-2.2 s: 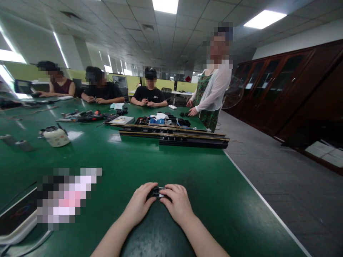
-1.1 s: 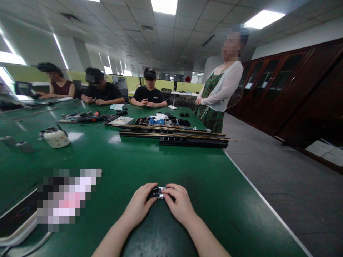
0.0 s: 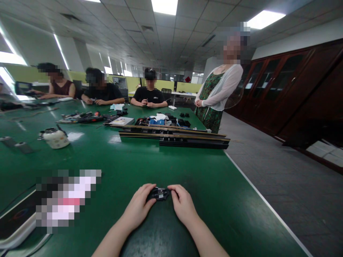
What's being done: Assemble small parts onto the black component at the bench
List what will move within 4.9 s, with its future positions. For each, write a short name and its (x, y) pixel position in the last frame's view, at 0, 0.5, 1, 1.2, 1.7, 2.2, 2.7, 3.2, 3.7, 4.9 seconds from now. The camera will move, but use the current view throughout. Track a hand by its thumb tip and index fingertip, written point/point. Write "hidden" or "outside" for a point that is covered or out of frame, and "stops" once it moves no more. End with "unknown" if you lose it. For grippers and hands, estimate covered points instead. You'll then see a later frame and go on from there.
small gray metal part: (160, 193) (161, 194) (161, 195) (162, 194) (167, 191) (173, 186) (176, 182) (186, 179) (186, 179) (162, 193)
right hand: (174, 191)/(167, 189) (168, 194)/(164, 191) (163, 201)/(160, 195) (163, 201)/(161, 194) (169, 194)/(167, 189) (173, 190)/(172, 184) (176, 184)/(177, 179) (186, 181)/(188, 176) (186, 181)/(188, 176) (163, 198)/(161, 191)

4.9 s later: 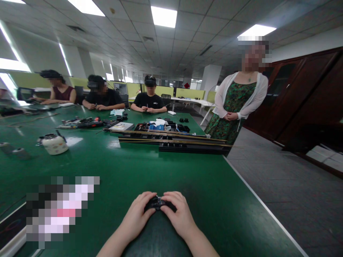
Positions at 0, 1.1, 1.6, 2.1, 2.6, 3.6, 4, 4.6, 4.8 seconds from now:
small gray metal part: (161, 201) (161, 202) (161, 203) (160, 203) (160, 203) (163, 201) (170, 196) (179, 189) (181, 188)
right hand: (162, 207)/(160, 200) (166, 210)/(163, 196) (166, 210)/(163, 197) (167, 209)/(162, 198) (166, 210)/(163, 197) (165, 208)/(162, 203) (171, 201)/(169, 194) (179, 192)/(179, 186) (181, 192)/(181, 185)

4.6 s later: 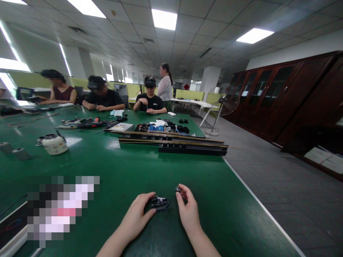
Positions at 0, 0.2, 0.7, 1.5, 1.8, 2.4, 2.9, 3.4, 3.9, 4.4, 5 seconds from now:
small gray metal part: (178, 189) (180, 189) (182, 187) (182, 188) (175, 192) (160, 203) stops
right hand: (178, 192)/(178, 186) (180, 192)/(180, 185) (181, 191)/(184, 184) (181, 191)/(183, 184) (174, 195)/(175, 190) (161, 212)/(158, 204) (167, 209)/(164, 195) (166, 209)/(163, 196) (166, 209)/(163, 196) (166, 209)/(163, 197) (165, 211)/(161, 199)

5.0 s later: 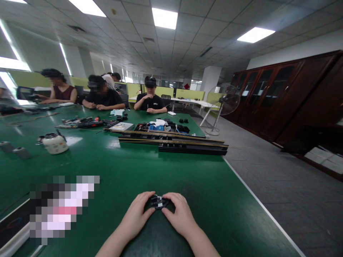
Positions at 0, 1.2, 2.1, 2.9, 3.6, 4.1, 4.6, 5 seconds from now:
small gray metal part: (160, 202) (162, 202) (176, 191) (183, 188) (181, 188) (163, 200) (160, 202) (160, 203)
right hand: (166, 210)/(162, 198) (165, 206)/(162, 201) (176, 194)/(175, 188) (183, 191)/(183, 184) (181, 192)/(182, 184) (166, 204)/(164, 198) (161, 208)/(157, 203) (161, 209)/(158, 202)

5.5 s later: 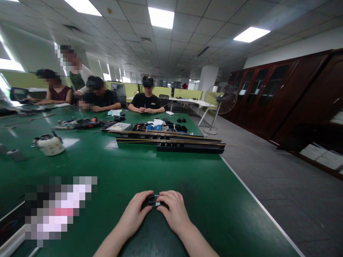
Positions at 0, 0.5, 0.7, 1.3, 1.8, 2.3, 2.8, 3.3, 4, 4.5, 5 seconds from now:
right hand: (158, 208)/(155, 202) (158, 207)/(155, 201) (158, 207)/(155, 201) (159, 209)/(156, 203) (163, 207)/(160, 193) (164, 206)/(162, 192) (172, 200)/(166, 192) (172, 200)/(166, 194) stops

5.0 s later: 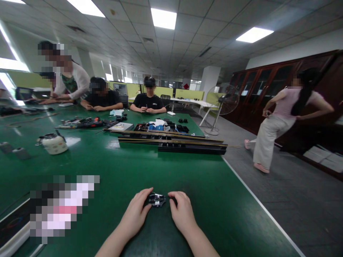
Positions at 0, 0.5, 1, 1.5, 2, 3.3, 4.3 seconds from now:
small gray metal part: (157, 200) (158, 199) (158, 199) (158, 203) (160, 202) (176, 193) (179, 190)
right hand: (173, 200)/(167, 196) (174, 200)/(167, 197) (173, 200)/(167, 197) (163, 207)/(161, 200) (162, 211)/(158, 204) (177, 196)/(175, 189) (178, 194)/(178, 187)

